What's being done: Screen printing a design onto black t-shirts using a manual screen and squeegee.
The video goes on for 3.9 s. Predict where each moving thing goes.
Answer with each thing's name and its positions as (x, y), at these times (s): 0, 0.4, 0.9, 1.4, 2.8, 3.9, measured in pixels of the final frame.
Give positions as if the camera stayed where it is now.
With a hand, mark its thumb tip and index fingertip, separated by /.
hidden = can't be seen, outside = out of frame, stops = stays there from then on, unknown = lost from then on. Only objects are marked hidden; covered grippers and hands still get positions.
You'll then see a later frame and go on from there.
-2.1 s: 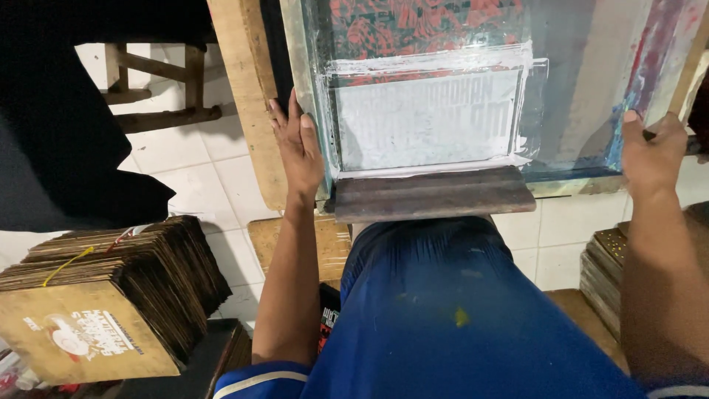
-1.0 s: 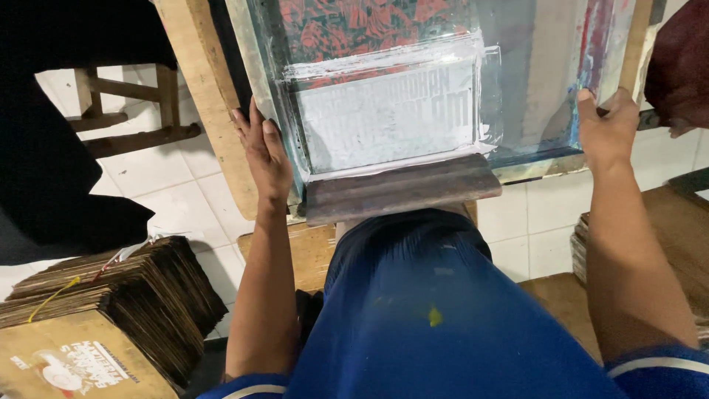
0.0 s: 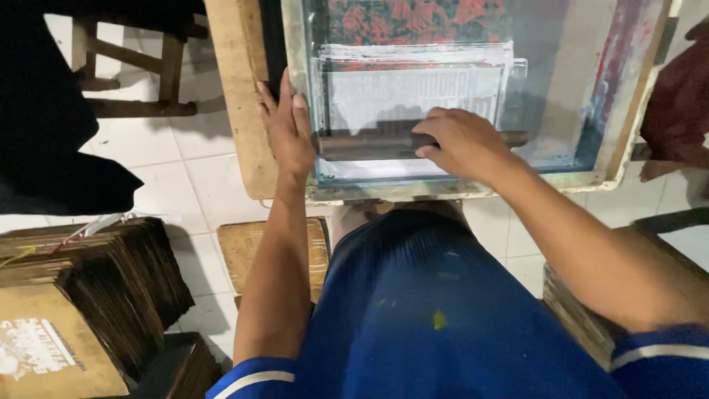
screen printing frame: (471, 64) (469, 63) (465, 58) (466, 55) (456, 61) (465, 66)
wooden squeegee: (421, 142) (434, 155) (426, 161) (429, 65) (423, 138) (420, 170)
right hand: (421, 151)/(417, 130) (425, 161)/(423, 149) (418, 168)/(416, 153) (425, 80)/(420, 66) (426, 137)/(407, 128) (429, 170)/(408, 162)

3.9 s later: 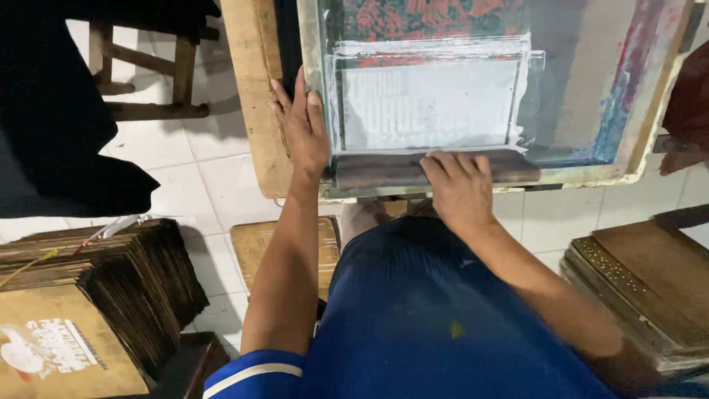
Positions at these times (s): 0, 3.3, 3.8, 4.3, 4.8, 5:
screen printing frame: (482, 62) (550, 40) (502, 43) (497, 46) stops
wooden squeegee: (436, 168) (473, 192) (448, 163) stops
left hand: (312, 98)/(302, 71) (364, 100)/(356, 74) (338, 84)/(325, 60) (335, 91)/(321, 66) (333, 90)/(320, 68) (336, 87)/(327, 62)
right hand: (446, 169)/(424, 161) (680, 133)/(659, 166) (625, 96)/(628, 106) (625, 96)/(639, 117) (625, 98)/(626, 100) (624, 97)/(631, 97)

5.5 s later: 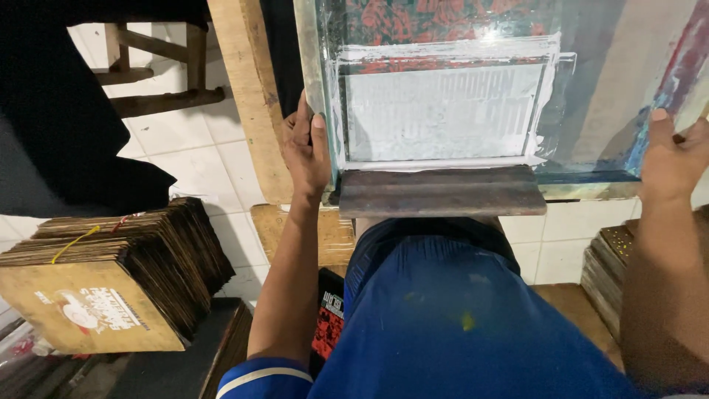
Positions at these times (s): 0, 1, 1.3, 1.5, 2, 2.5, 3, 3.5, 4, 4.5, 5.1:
right hand: (662, 111)/(669, 106) (658, 106)/(677, 141) (658, 108)/(675, 139) (658, 109)/(677, 129) (654, 107)/(668, 139) (657, 108)/(663, 117) (654, 108)/(663, 107) (657, 106)/(658, 116) (652, 108)/(670, 144) (650, 111)/(668, 143) (655, 110)/(659, 110)

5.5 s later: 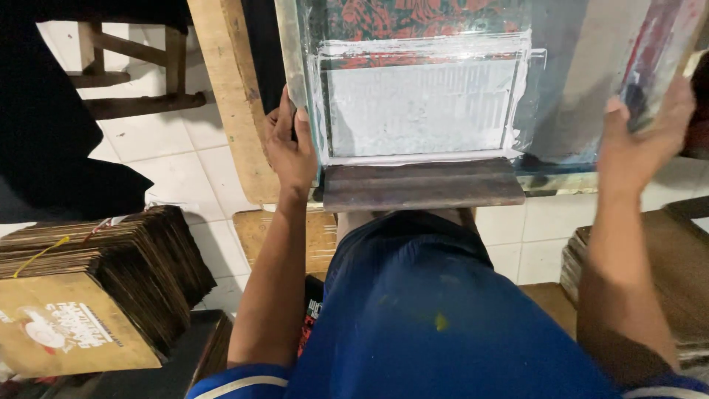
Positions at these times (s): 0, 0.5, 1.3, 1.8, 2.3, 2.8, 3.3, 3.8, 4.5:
screen printing frame: (482, 60) (482, 65) (469, 57) (465, 51) (460, 58) (459, 61) (458, 55) (470, 57) (487, 48)
wooden squeegee: (422, 185) (433, 140) (438, 54) (439, 81) (439, 161) (430, 146) (435, 71) (423, 170) (426, 188)
right hand: (616, 101)/(676, 73) (423, 152)/(422, 130) (427, 68)/(429, 37) (432, 95)/(421, 76) (436, 177)/(421, 159) (428, 154)/(414, 141) (432, 85)/(422, 68) (422, 171)/(414, 166) (631, 104)/(625, 118)

